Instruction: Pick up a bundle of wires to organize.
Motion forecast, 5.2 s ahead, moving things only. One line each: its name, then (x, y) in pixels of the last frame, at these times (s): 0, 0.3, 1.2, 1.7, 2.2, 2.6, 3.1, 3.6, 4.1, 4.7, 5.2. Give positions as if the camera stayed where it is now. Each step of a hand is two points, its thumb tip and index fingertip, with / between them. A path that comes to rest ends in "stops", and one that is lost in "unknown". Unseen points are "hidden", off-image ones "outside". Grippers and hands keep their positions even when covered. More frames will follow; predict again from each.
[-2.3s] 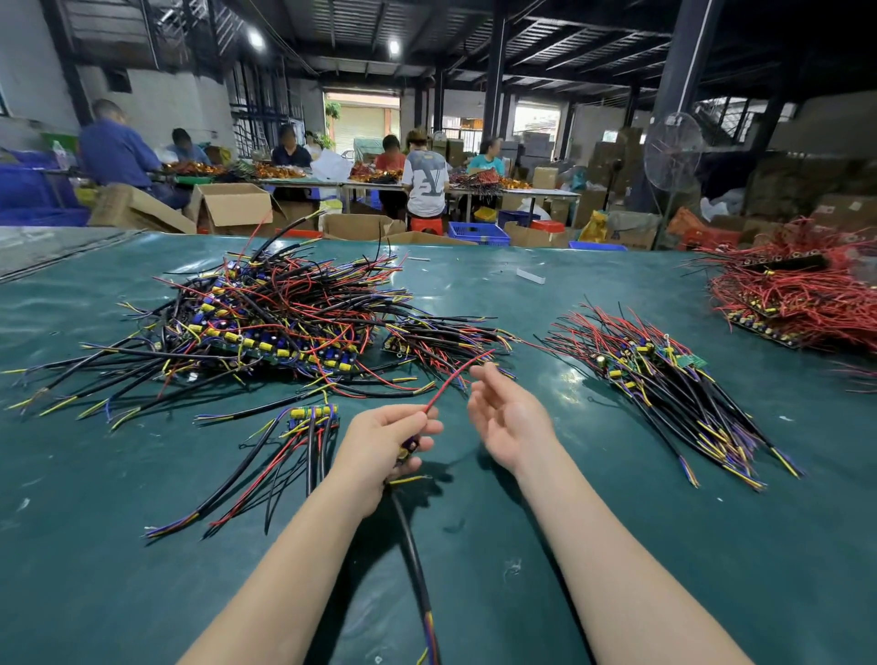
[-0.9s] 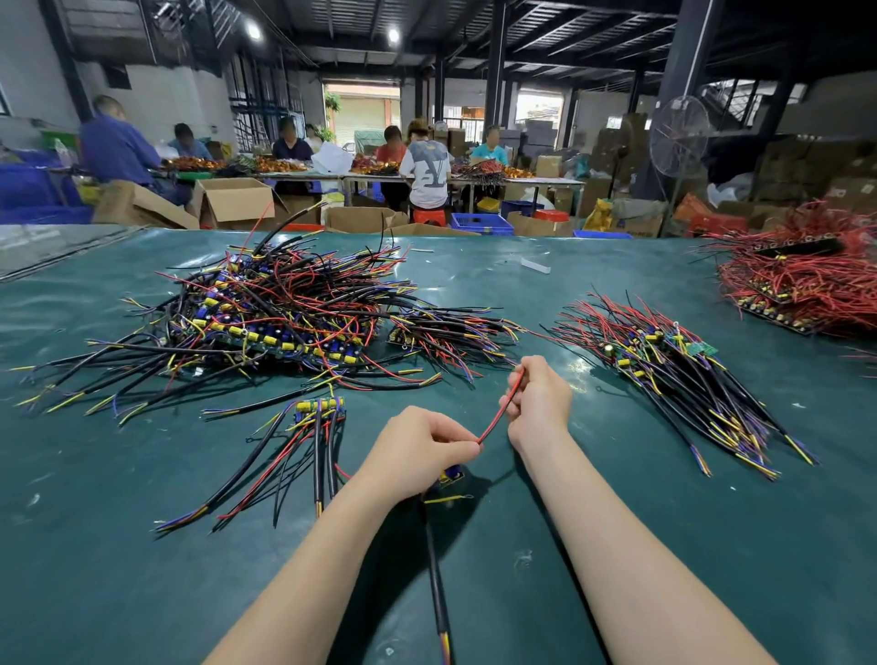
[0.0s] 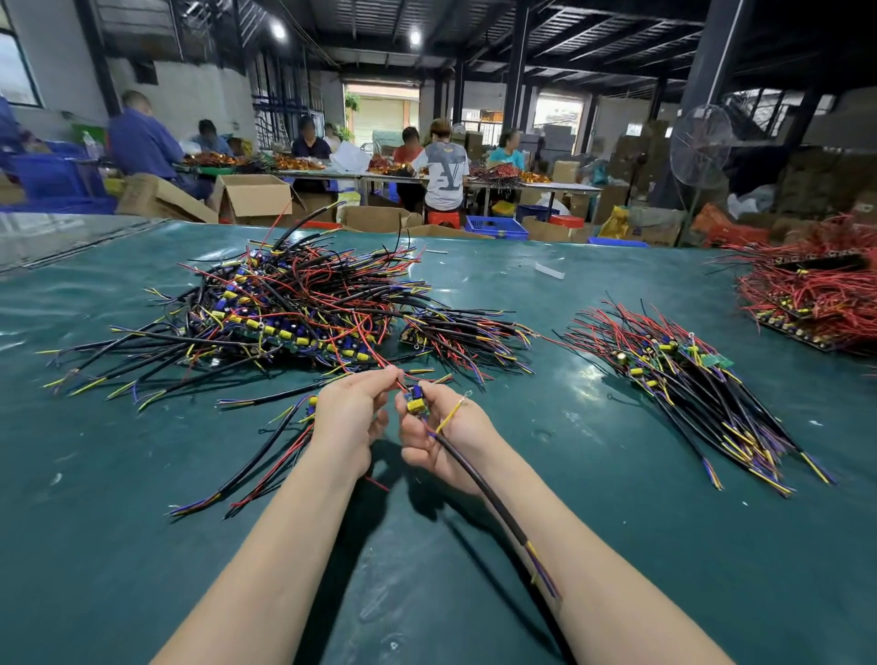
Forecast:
small circuit board with black cable and red wires: (417, 403) (413, 414) (406, 434) (421, 413) (396, 433) (394, 433) (405, 377) (387, 366) (390, 361) (378, 363) (408, 358)
left hand: (395, 369)/(401, 374) (339, 346)/(342, 349) (297, 335)/(310, 339) (416, 396)/(421, 385) (319, 347)/(329, 354) (277, 347)/(294, 341) (401, 365)/(401, 364) (377, 350)/(382, 359) (380, 349)/(379, 354) (372, 345)/(363, 352) (411, 381)/(409, 372)
right hand: (407, 382)/(399, 406) (398, 403)/(397, 421) (396, 415)/(375, 427) (414, 392)/(400, 404) (387, 412)/(369, 439) (388, 411)/(365, 435) (447, 368)/(441, 396) (408, 401)/(420, 395) (420, 389)/(413, 400) (403, 400)/(393, 405) (416, 389)/(412, 397)

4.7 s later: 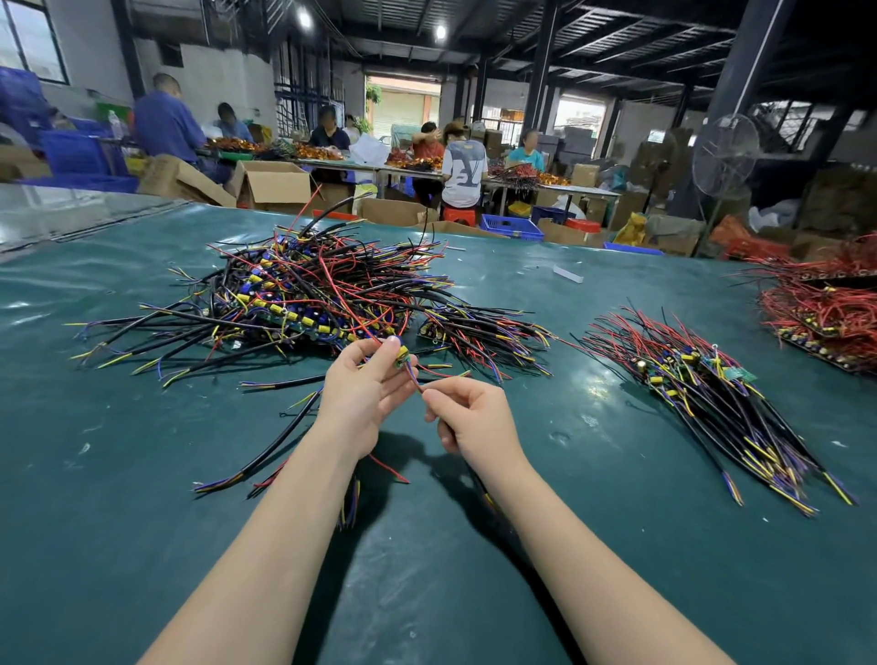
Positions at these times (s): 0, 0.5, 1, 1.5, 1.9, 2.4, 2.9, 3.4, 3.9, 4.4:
small circuit board with black cable and red wires: (403, 355) (432, 352) (437, 355) (425, 370) (381, 351) (367, 358) (389, 346) (373, 350) (372, 349) (364, 344)
left hand: (398, 337)/(389, 344) (433, 375)/(432, 366) (442, 376)/(444, 376) (428, 372)/(437, 375) (387, 353)/(395, 352) (375, 362)/(380, 357) (395, 369)/(390, 362) (392, 359)/(393, 353) (393, 358)/(397, 355) (378, 351)/(379, 345)
right hand: (424, 394)/(416, 398) (438, 384)/(435, 391) (445, 386)/(444, 393) (420, 405)/(427, 422) (416, 395)/(410, 410) (411, 419)/(415, 443) (416, 411)/(417, 426) (422, 405)/(421, 419) (426, 402)/(425, 417) (426, 392)/(422, 411)

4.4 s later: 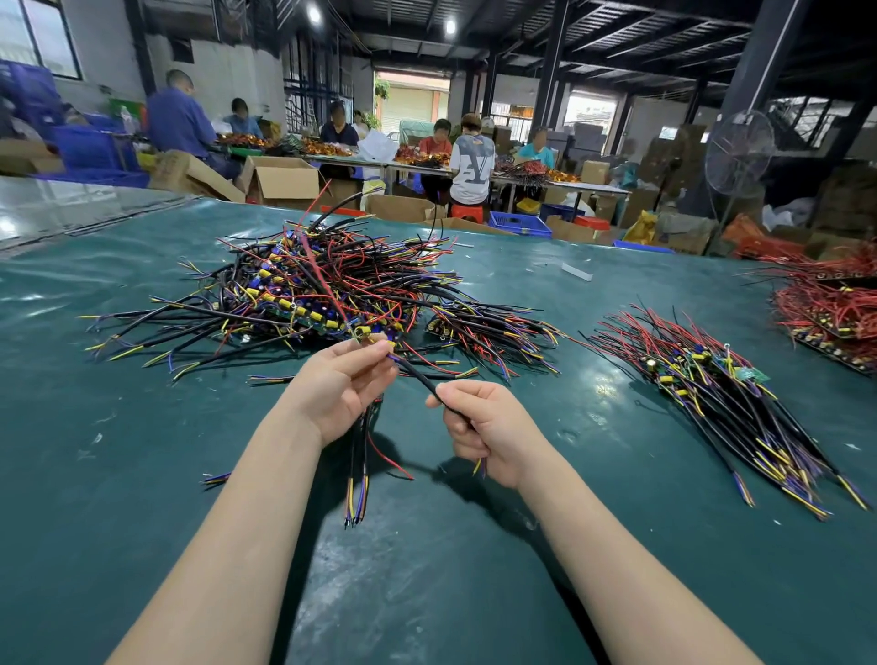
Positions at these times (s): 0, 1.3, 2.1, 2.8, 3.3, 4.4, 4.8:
small circuit board with black cable and red wires: (373, 339) (416, 370) (417, 378) (367, 355) (351, 360) (328, 349) (317, 350)
left hand: (386, 346)/(388, 340) (421, 350)/(426, 354) (433, 361)/(430, 370) (384, 340)/(369, 338) (356, 340)/(331, 344) (330, 331)/(304, 342) (321, 334)/(296, 347)
right hand: (434, 388)/(430, 407) (445, 372)/(438, 367) (436, 392)/(440, 405) (431, 403)/(426, 415) (440, 418)/(429, 429) (468, 409)/(458, 422) (440, 413)/(432, 427)

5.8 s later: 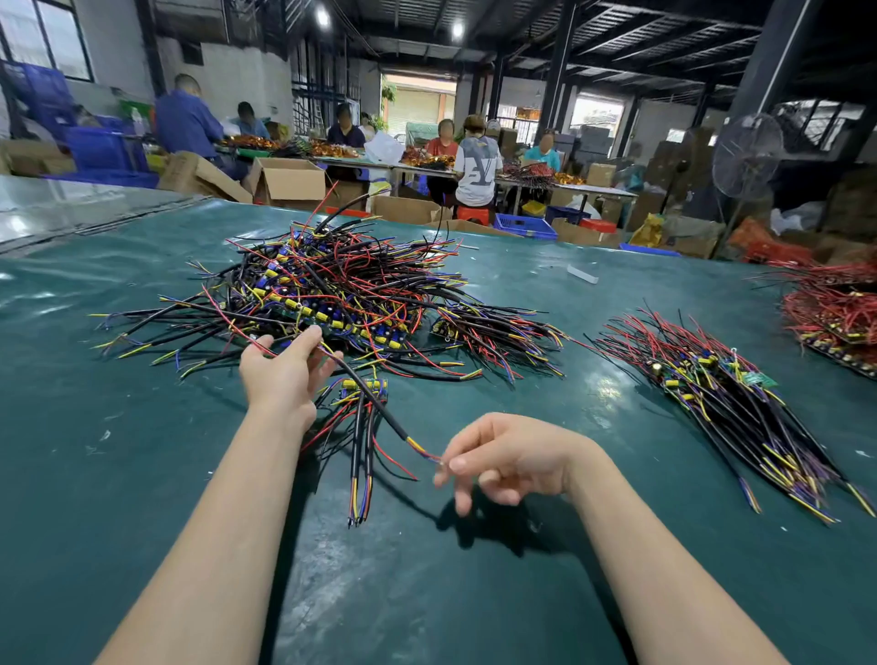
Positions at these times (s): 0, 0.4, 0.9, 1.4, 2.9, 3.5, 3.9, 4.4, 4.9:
small circuit board with black cable and red wires: (315, 348) (389, 368) (463, 422) (475, 394) (631, 389) (642, 392) (645, 400) (643, 400) (650, 403)
left hand: (317, 329)/(278, 328) (413, 352)/(402, 346) (490, 421)/(468, 389) (481, 412)/(460, 393) (545, 443)/(544, 475) (552, 420)/(537, 469) (512, 462)/(521, 474) (498, 451)/(486, 465) (502, 433)/(529, 453)
right hand: (438, 470)/(433, 484) (474, 371)/(468, 410) (450, 401)/(447, 405) (472, 381)/(478, 380) (611, 366)/(607, 391) (623, 376)/(617, 396) (631, 382)/(624, 403) (629, 382)/(622, 401) (634, 385)/(629, 405)

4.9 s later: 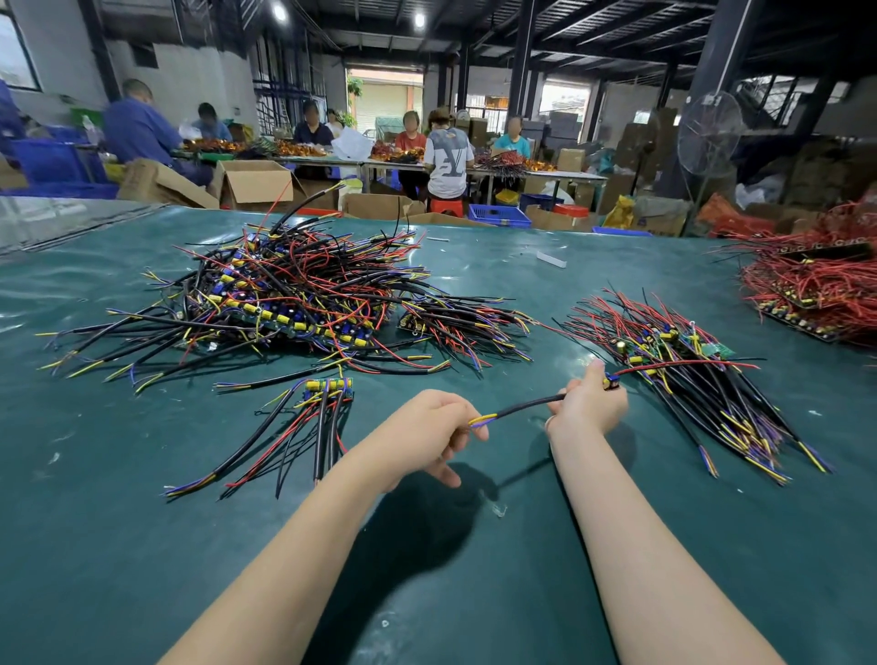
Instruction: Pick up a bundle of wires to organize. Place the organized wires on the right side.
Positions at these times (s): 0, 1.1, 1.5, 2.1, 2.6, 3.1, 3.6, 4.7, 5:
small circuit board with black cable and red wires: (607, 381) (536, 389) (503, 374) (446, 392) (475, 410) (456, 392) (624, 325) hidden hidden
strip of circuit boards with wires: (297, 426) (297, 426) (297, 426) (297, 426) (297, 426) (297, 426) (297, 426) (414, 412) (397, 389)
left hand: (464, 422)/(489, 440) (531, 424)/(492, 466) (427, 466)/(410, 486) (454, 396)/(463, 423) (467, 420)/(476, 454) (461, 397)/(474, 405) (471, 414)/(478, 394) (447, 414)/(445, 388) (407, 367)/(400, 328)
right hand: (595, 365)/(590, 384) (539, 348)/(537, 367) (489, 352)/(490, 366) (445, 361)/(422, 392) (555, 351)/(529, 357) (438, 367)/(448, 366) (610, 302)/(599, 294) (430, 387)/(423, 369) (431, 380)/(435, 364)

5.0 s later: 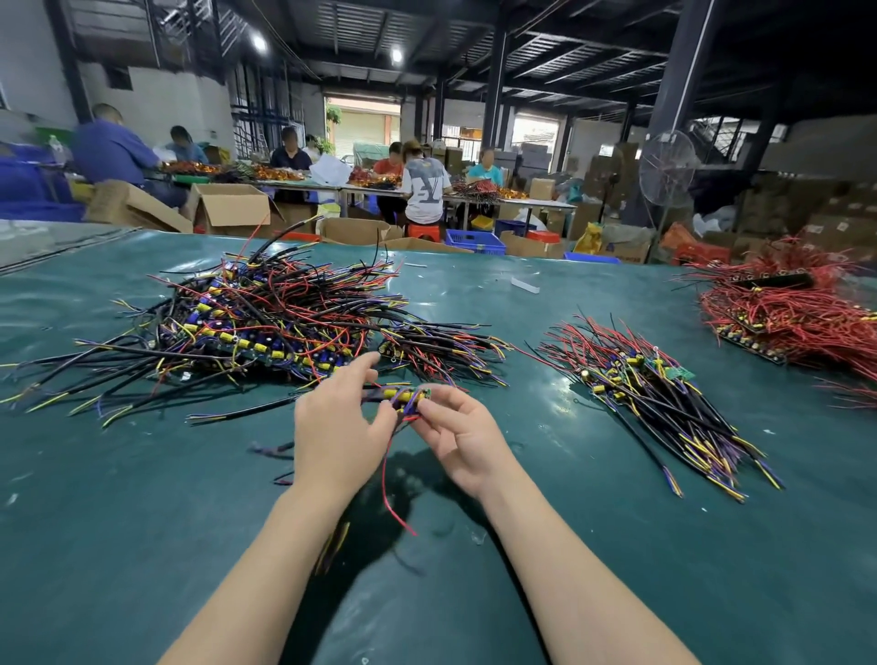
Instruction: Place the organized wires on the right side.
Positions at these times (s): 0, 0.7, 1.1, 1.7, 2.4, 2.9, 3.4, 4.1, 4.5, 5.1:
strip of circuit boards with wires: (377, 418) (358, 449) (364, 443) (271, 453) (270, 462) stops
small circuit board with black cable and red wires: (415, 402) (408, 421) (415, 421) (433, 406) (414, 401) (407, 421) (405, 436) (403, 451) (404, 447) (395, 455)
left hand: (386, 395)/(379, 356) (407, 415)/(401, 423) (396, 415)/(404, 413) (380, 398)/(375, 376) (413, 401)/(396, 410) (407, 403)/(407, 407) (399, 468)/(414, 434) (418, 428)/(418, 431) (411, 421)/(434, 436) (400, 440)/(435, 432)
right hand: (411, 408)/(414, 392) (394, 424)/(401, 410) (403, 418)/(402, 409) (427, 396)/(427, 398) (408, 412)/(408, 390) (403, 406)/(395, 399) (410, 413)/(406, 407) (417, 403)/(420, 395) (425, 401)/(430, 396) (449, 389)/(445, 381)

